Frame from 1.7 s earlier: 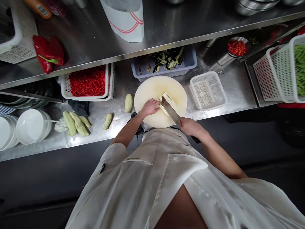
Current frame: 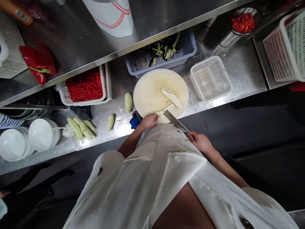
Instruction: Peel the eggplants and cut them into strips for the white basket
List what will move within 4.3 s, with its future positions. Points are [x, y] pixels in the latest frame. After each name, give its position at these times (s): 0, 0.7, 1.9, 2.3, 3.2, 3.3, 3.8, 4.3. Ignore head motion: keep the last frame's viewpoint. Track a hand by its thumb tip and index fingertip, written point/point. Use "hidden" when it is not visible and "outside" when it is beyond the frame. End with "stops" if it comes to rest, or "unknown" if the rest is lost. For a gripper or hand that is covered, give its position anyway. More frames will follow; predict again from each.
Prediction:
steel cleaver: [177, 122] [189, 112] [198, 99] [185, 97] [185, 105] [190, 108] [180, 94] [151, 86]
left hand: [157, 119]/[158, 118] [148, 104]/[149, 105] [164, 92]/[159, 91] [168, 97]/[168, 95] [169, 96]/[169, 95] [170, 95]/[168, 93] [160, 99]/[159, 97] [157, 103]/[157, 101]
right hand: [188, 135]/[188, 137] [202, 123]/[205, 128] [205, 112]/[206, 118] [194, 109]/[194, 113] [198, 115]/[198, 116] [203, 118]/[202, 119] [192, 104]/[191, 106] [159, 89]/[161, 90]

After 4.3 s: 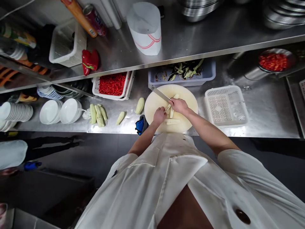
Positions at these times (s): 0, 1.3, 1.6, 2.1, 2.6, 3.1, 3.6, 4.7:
steel cleaver: [163, 96] [199, 123] [198, 121] [189, 115] [184, 112] [200, 119] [199, 120] [186, 120]
peeled eggplant strips: [173, 122] [173, 122] [179, 112] [177, 110] [176, 111] [176, 112] [171, 114] [170, 116]
left hand: [165, 113]/[165, 111] [167, 74]/[165, 68] [174, 111]/[178, 105] [179, 114]/[180, 111] [178, 114]/[180, 110] [181, 111]/[184, 108] [173, 78]/[172, 76] [164, 115]/[165, 111]
right hand: [170, 101]/[171, 102] [200, 134]/[200, 140] [201, 132]/[201, 139] [196, 129]/[196, 131] [190, 125]/[190, 125] [201, 129]/[202, 135] [200, 130]/[201, 136] [194, 130]/[198, 135]

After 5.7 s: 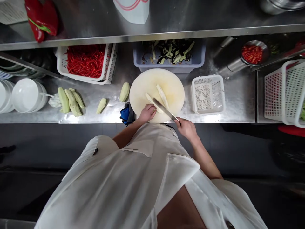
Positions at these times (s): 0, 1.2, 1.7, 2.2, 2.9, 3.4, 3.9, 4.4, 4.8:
steel cleaver: [165, 111] [181, 118] [183, 116] [183, 110] [181, 109] [179, 112] [179, 111] [178, 108] [175, 111]
peeled eggplant strips: [157, 101] [162, 98] [163, 102] [166, 103] [165, 101] [166, 103] [165, 102] [165, 102] [165, 104]
left hand: [156, 112]/[157, 110] [165, 107]/[172, 99] [172, 107]/[173, 97] [161, 104]/[162, 103] [171, 107]/[172, 104] [168, 100]/[169, 100] [171, 105]/[170, 102] [169, 107]/[168, 103] [166, 107]/[165, 103]
right hand: [176, 121]/[176, 122] [179, 127]/[179, 132] [182, 123]/[181, 130] [183, 118]/[182, 124] [180, 119]/[180, 126] [178, 120]/[178, 127] [178, 119]/[178, 125] [176, 116]/[177, 122] [173, 117]/[174, 124]

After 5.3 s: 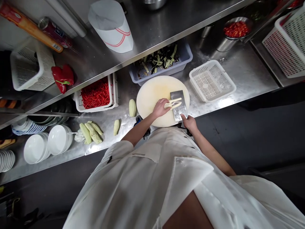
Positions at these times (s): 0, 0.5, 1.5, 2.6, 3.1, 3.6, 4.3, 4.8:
steel cleaver: [179, 106] [175, 110] [167, 112] [185, 94] [196, 97] [186, 94] [179, 92] [174, 105]
peeled eggplant strips: [172, 104] [168, 105] [168, 104] [168, 105] [169, 102] [169, 97] stops
left hand: [170, 108]/[169, 104] [163, 108]/[163, 104] [157, 107]/[158, 108] [154, 58]/[151, 53] [177, 101]/[177, 93] [175, 99]/[174, 91] [162, 109]/[162, 105] [165, 104]/[167, 102]
right hand: [182, 115]/[184, 122] [177, 118]/[181, 125] [172, 124]/[177, 132] [192, 112]/[194, 117] [201, 112]/[199, 109] [198, 106]/[195, 102] [191, 104]/[190, 102] [185, 116]/[184, 114]

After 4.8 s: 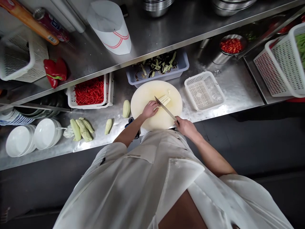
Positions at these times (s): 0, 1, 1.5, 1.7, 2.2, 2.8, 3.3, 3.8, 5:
steel cleaver: [166, 110] [161, 114] [180, 119] [181, 119] [182, 118] [211, 122] [221, 126] [189, 108] [169, 106]
peeled eggplant strips: [161, 102] [157, 107] [161, 103] [160, 102] [164, 101] [194, 81] [202, 81] [199, 83] [199, 83]
plump peeled eggplant: [126, 108] [126, 108] [126, 108] [126, 108] [126, 108] [126, 108] [126, 108] [126, 108] [127, 97]
left hand: [159, 108]/[161, 106] [146, 118]/[146, 114] [152, 112]/[153, 109] [151, 105]/[151, 105] [165, 104]/[164, 97] [197, 86]/[195, 80] [204, 81]/[204, 75] [171, 98]/[170, 93] [129, 105]/[125, 98]
right hand: [175, 122]/[175, 120] [169, 128]/[169, 125] [180, 132]/[181, 135] [181, 133]/[183, 136] [184, 130]/[187, 133] [213, 137]/[210, 142] [223, 141]/[220, 146] [197, 119]/[198, 124] [176, 118]/[176, 118]

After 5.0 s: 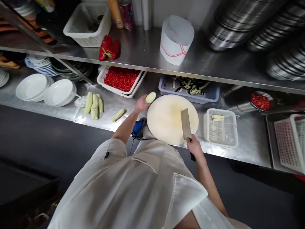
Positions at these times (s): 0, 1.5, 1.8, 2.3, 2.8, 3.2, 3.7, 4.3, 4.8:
steel cleaver: [186, 125] [177, 125] [179, 128] [171, 123] [169, 118] [183, 120] [183, 120] [194, 139] [178, 131]
plump peeled eggplant: [151, 97] [175, 118] [172, 120] [173, 120] [173, 120] [175, 118] [175, 120] [178, 120] [173, 117]
left hand: [149, 105]/[149, 97] [169, 127]/[171, 122] [166, 127]/[168, 122] [167, 128]/[169, 122] [166, 128]/[168, 122] [174, 125]/[179, 121] [178, 124]/[181, 120] [174, 130]/[184, 123] [177, 123]/[183, 114]
right hand: [188, 138]/[188, 139] [180, 139]/[181, 139] [183, 144]/[184, 145] [176, 137]/[177, 137] [173, 131]/[174, 131] [188, 135]/[188, 135] [188, 133]/[188, 133] [192, 148]/[193, 154] [177, 135]/[179, 138]

